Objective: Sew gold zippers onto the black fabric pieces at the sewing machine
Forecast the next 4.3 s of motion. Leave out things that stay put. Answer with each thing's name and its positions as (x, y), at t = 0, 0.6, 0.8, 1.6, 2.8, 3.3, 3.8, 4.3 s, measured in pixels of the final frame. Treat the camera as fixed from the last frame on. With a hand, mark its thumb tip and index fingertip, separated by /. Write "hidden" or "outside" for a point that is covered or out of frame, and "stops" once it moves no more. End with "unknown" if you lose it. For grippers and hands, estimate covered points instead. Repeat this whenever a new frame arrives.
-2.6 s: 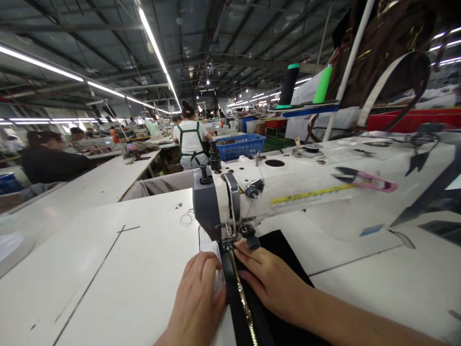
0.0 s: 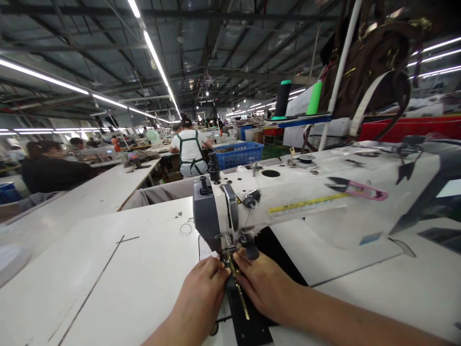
black fabric piece with gold zipper: (243, 274) (243, 272) (242, 266) (248, 266) (250, 259) (253, 251) stops
left hand: (225, 280)/(234, 279) (231, 287)/(237, 284) (230, 281)/(235, 276) (227, 297)/(239, 293) (227, 296)/(235, 291) (228, 278)/(232, 277) (224, 278)/(232, 279) (225, 272)/(231, 280)
right hand: (240, 277)/(226, 260) (243, 275)/(228, 260) (239, 268)/(229, 264) (248, 314)/(233, 285) (248, 296)/(233, 279) (245, 281)/(230, 265) (240, 277)/(228, 267) (239, 272)/(231, 269)

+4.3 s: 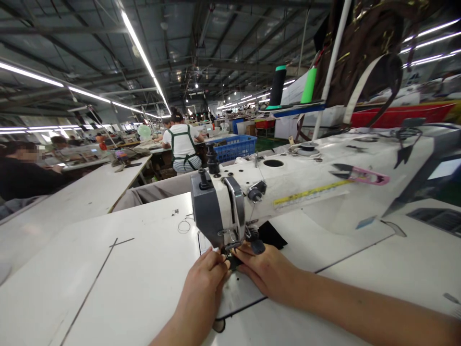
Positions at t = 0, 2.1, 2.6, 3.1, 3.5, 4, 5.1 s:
black fabric piece with gold zipper: (256, 240) (284, 269) (279, 268) (286, 274) (282, 266) (277, 262) (272, 258)
left hand: (228, 268)/(235, 275) (216, 270)/(223, 281) (297, 330)/(310, 319) (237, 287)/(245, 282) (227, 276)/(234, 272) (228, 271)/(234, 269) (225, 262)/(230, 267)

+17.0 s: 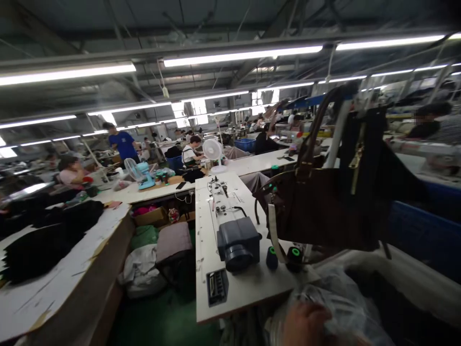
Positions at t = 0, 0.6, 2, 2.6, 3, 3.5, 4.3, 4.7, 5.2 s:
clear plastic bag of dark pieces: (330, 309) (348, 325) (364, 341) (363, 345) (361, 338) (363, 338) (370, 341) (373, 340) (372, 344)
left hand: outside/(333, 318) (342, 327)/(342, 324) (350, 322)/(353, 321) (344, 318)/(348, 322) (349, 319)/(353, 325) (362, 314)/(365, 315) (358, 302)/(363, 305) (358, 296)/(361, 299) (353, 292)/(354, 297)

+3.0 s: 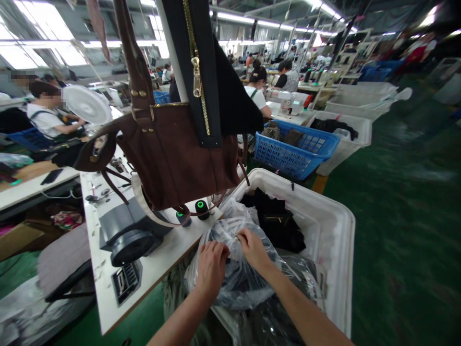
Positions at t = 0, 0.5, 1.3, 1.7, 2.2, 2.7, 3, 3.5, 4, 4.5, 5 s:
clear plastic bag of dark pieces: (233, 259) (234, 259) (238, 258) (239, 257) (240, 258) (241, 256) (242, 257) (243, 255) (246, 257) stops
left hand: (226, 252)/(229, 254) (233, 243)/(236, 241) (232, 235)/(235, 235) (231, 230)/(233, 231) (231, 226)/(232, 229) (234, 224)/(235, 225) (237, 223)/(240, 221) (231, 232)/(233, 234) (234, 239)/(233, 241) (237, 235)/(241, 238) (236, 236)/(239, 240)
right hand: (240, 236)/(237, 238) (240, 237)/(237, 236) (238, 233)/(237, 233) (239, 230)/(237, 230) (239, 225)/(237, 226) (242, 227)/(242, 229) (244, 230)/(238, 228) (239, 240)/(232, 236) (244, 243)/(242, 243) (244, 243)/(238, 240) (245, 241)/(239, 240)

